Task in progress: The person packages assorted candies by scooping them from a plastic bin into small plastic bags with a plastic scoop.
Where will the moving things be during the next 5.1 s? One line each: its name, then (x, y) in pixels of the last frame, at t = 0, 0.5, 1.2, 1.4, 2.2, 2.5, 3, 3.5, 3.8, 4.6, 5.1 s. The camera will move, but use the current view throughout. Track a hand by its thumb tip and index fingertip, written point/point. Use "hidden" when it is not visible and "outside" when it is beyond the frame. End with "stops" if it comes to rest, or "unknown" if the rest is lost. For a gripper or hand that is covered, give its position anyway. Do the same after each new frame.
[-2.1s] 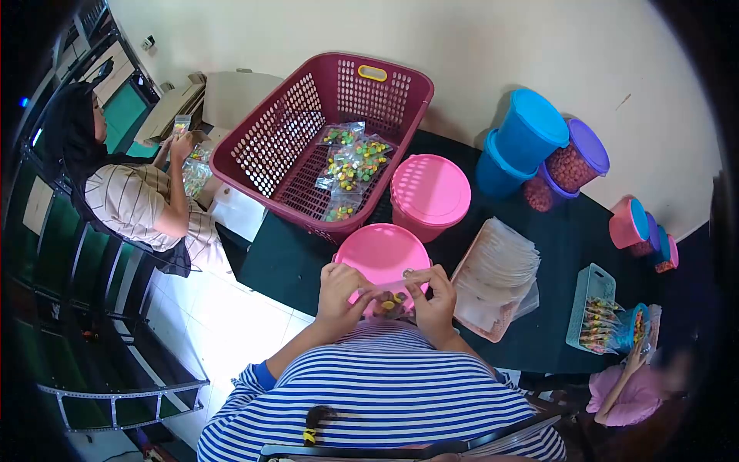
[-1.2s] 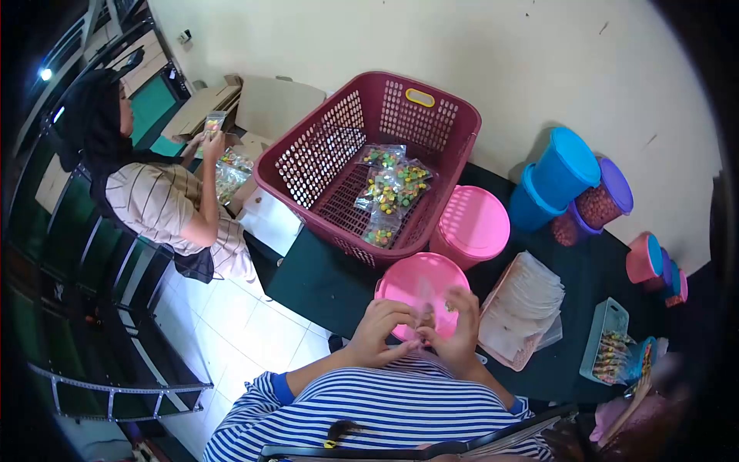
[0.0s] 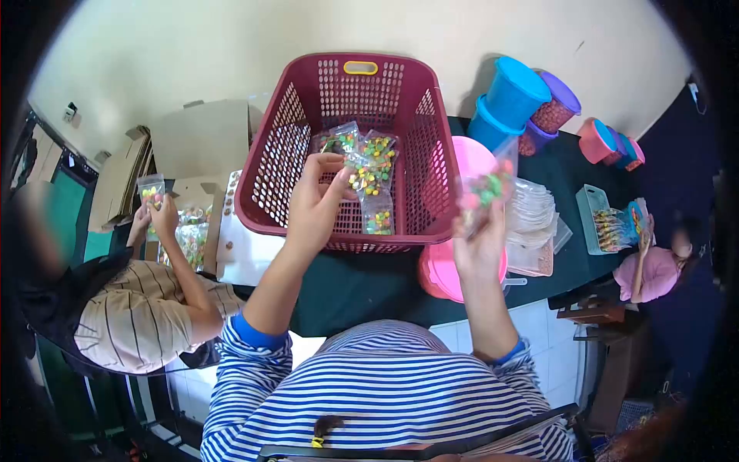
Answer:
clear bag of assorted candies: (486, 189) (370, 139) (351, 164) stops
small clear zip bag: hidden hidden hidden hidden hidden hidden (521, 248) (520, 249) (537, 249) (556, 255) (536, 265)
left hand: (342, 170)/(341, 158) (361, 130)/(352, 133) (343, 119)/(334, 108) (350, 181)/(356, 174) (480, 401)/(487, 433) (513, 304)/(523, 294) (534, 271)/(531, 262) (517, 266)/(518, 244) (548, 263)/(536, 229) (562, 277)/(567, 247) (525, 286)/(524, 281)
right hand: (498, 199)/(488, 176) (375, 129)/(374, 135) (387, 128)/(398, 121) (460, 167)/(462, 163) (520, 299)/(520, 297) (543, 272)/(542, 269) (528, 257)/(529, 236) (525, 264)/(521, 248) (547, 244)/(539, 245) (569, 264)/(566, 264) (537, 280)/(543, 283)

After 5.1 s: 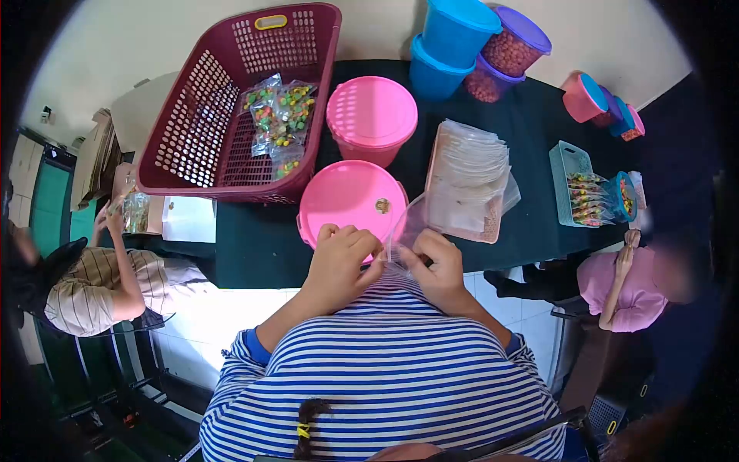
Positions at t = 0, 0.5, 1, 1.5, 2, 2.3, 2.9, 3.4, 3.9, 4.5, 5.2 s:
small clear zip bag: (403, 233) (322, 270) (297, 257) (278, 241) (262, 235) (269, 245) (284, 239) (286, 240) (287, 244) (277, 244) (285, 243)
round pink lid with sticker: (352, 208) (352, 208) (352, 208) (354, 212) (379, 161) (374, 115) stops
translucent plastic scoop: (431, 245) (431, 245) (431, 245) (431, 245) (428, 245) (427, 245) (424, 246) (439, 244) (323, 245) (364, 232) (347, 216)
left hand: (379, 261)/(375, 253) (333, 289)/(329, 230) (314, 272)/(299, 222) (288, 257)/(283, 218) (274, 254)/(263, 209) (284, 269)/(275, 221) (297, 262)/(293, 214) (297, 261)/(290, 212) (299, 259)/(286, 214) (283, 259)/(281, 231) (295, 261)/(288, 229)
right hand: (399, 254)/(414, 259) (333, 259)/(327, 240) (313, 264)/(296, 247) (340, 276)/(342, 260) (377, 214)/(381, 205) (368, 157)/(368, 149) (435, 258)/(446, 257) (457, 241)/(459, 238) (343, 249)/(342, 244) (387, 241)/(390, 237) (343, 222)/(351, 210)

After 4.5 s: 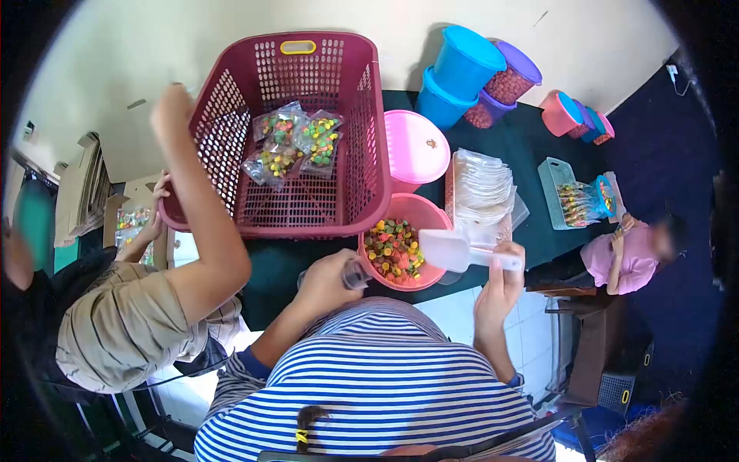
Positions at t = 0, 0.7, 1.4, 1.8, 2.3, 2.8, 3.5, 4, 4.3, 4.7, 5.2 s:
small clear zip bag: (352, 275) (354, 274) (370, 267) (384, 273) (421, 271) (423, 266) (427, 260) (414, 255) (417, 252) (405, 258) (412, 263)
translucent plastic scoop: (457, 252) (400, 243) (408, 251) (432, 235) (435, 239) (434, 234) (435, 229) (439, 225) (458, 217) (493, 215) hidden
left hand: (361, 289)/(357, 262) (371, 290)/(355, 260) (393, 279)/(365, 251) (399, 279)/(371, 258) (441, 278)/(415, 248) (439, 275)/(418, 244) (438, 265)/(419, 235) (427, 259)/(413, 227) (427, 257)/(417, 231) (420, 253)/(393, 237) (423, 263)/(406, 245)
right hand: (491, 254)/(491, 252) (404, 248)/(409, 237) (436, 232)/(437, 225) (467, 212)/(466, 207) (470, 212)/(467, 204) (466, 203)/(465, 197) (464, 201)/(467, 192) (469, 200)/(470, 195) (496, 206)/(496, 202) (527, 199)/(531, 198) (470, 250)/(467, 248)

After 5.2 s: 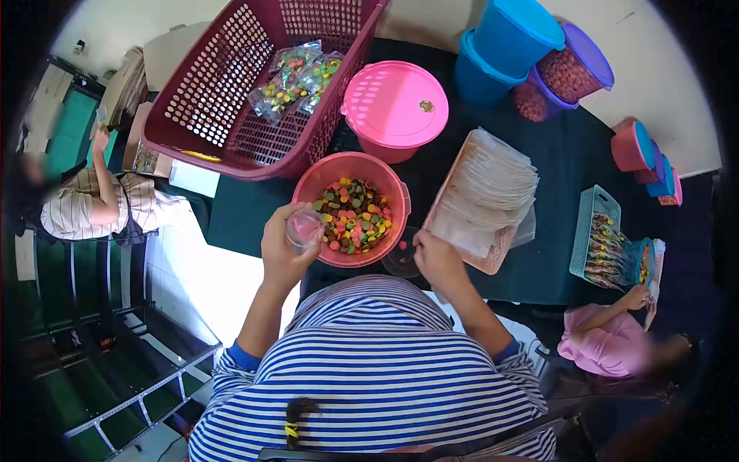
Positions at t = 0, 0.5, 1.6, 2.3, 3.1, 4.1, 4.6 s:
small clear zip bag: (304, 229) (309, 228) (292, 231) (310, 229) (322, 231) stops
pink candy bucket: (351, 209) (351, 209) (351, 209) (371, 200) stops
translucent plastic scoop: hidden hidden (357, 208) (380, 194) (376, 183) (378, 219) (361, 212)
left hand: (320, 234)/(303, 207) (320, 237)/(306, 206) (308, 240)/(281, 211) (329, 239)/(305, 203) (344, 244)/(316, 205) stops
right hand: (418, 247)/(417, 243) (397, 245)/(400, 247) (345, 180)/(358, 180) (387, 203)/(393, 185) (389, 204)/(389, 185) (380, 222)/(378, 215) (360, 223)/(362, 219)

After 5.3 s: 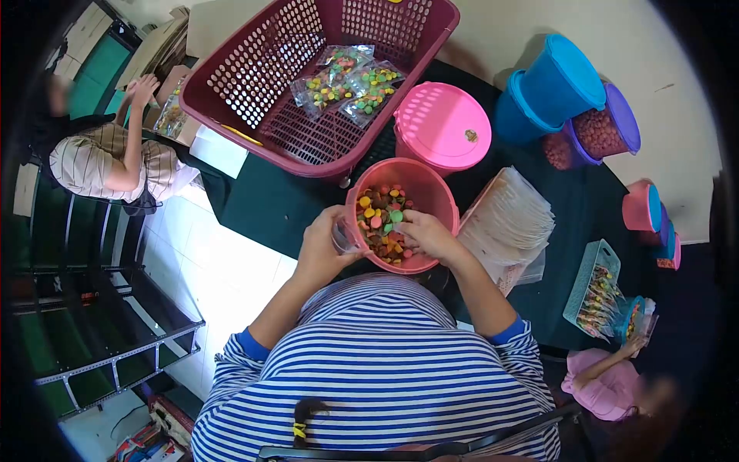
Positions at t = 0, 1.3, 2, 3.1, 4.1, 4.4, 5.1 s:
small clear zip bag: (344, 234) (359, 237) (373, 242) (376, 237) (375, 238) (369, 235) (358, 237)
translucent plastic scoop: (382, 222) (433, 227) (416, 231) (422, 225) (424, 224) (437, 220) (442, 225)
left hand: (369, 255)/(347, 210) (372, 254)/(362, 208) (388, 263)/(378, 214) (391, 258)/(382, 210) (389, 257)/(382, 211) (387, 262)/(369, 205) (375, 260)/(359, 201)
right hand: (394, 228)/(391, 231) (480, 222)/(472, 227) (470, 211)/(466, 219) (470, 208)/(468, 217) (476, 210)/(471, 219) (489, 210)/(482, 220) (494, 218)/(486, 225)

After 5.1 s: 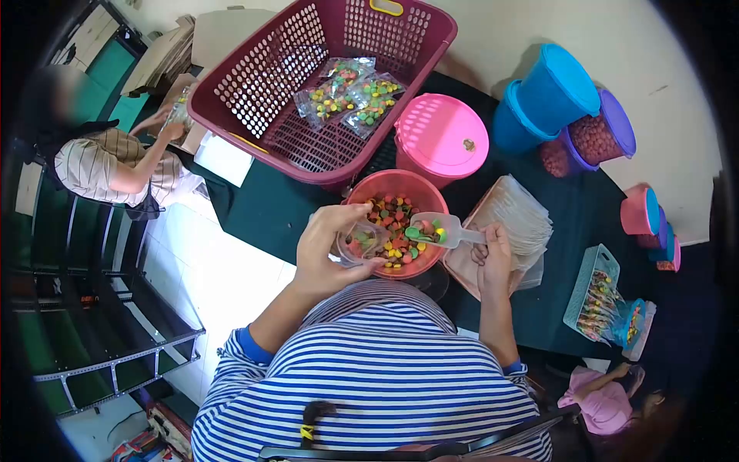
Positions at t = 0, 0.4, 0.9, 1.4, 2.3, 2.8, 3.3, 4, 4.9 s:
small clear zip bag: (361, 240) (377, 249) (377, 249) (379, 250) (341, 267) (366, 248) (380, 258) (352, 239) (336, 244)
translucent plastic scoop: (441, 231) (421, 241) (420, 237) (421, 238) (442, 227) (427, 239) (420, 246) (457, 246) (439, 285)
left hand: (378, 262)/(362, 205) (389, 268)/(386, 220) (391, 269)/(386, 221) (391, 270)/(385, 222) (362, 291)/(338, 232) (381, 267)/(372, 220) (392, 279)/(387, 229) (370, 254)/(348, 201) (353, 252)/(335, 211)
right hand: (491, 223)/(484, 231) (482, 223)/(475, 232) (477, 221)/(472, 229) (479, 220)/(474, 228) (500, 219)/(491, 227) (494, 220)/(486, 229) (476, 225)/(471, 236) (490, 251)/(484, 255) (466, 284)/(471, 282)

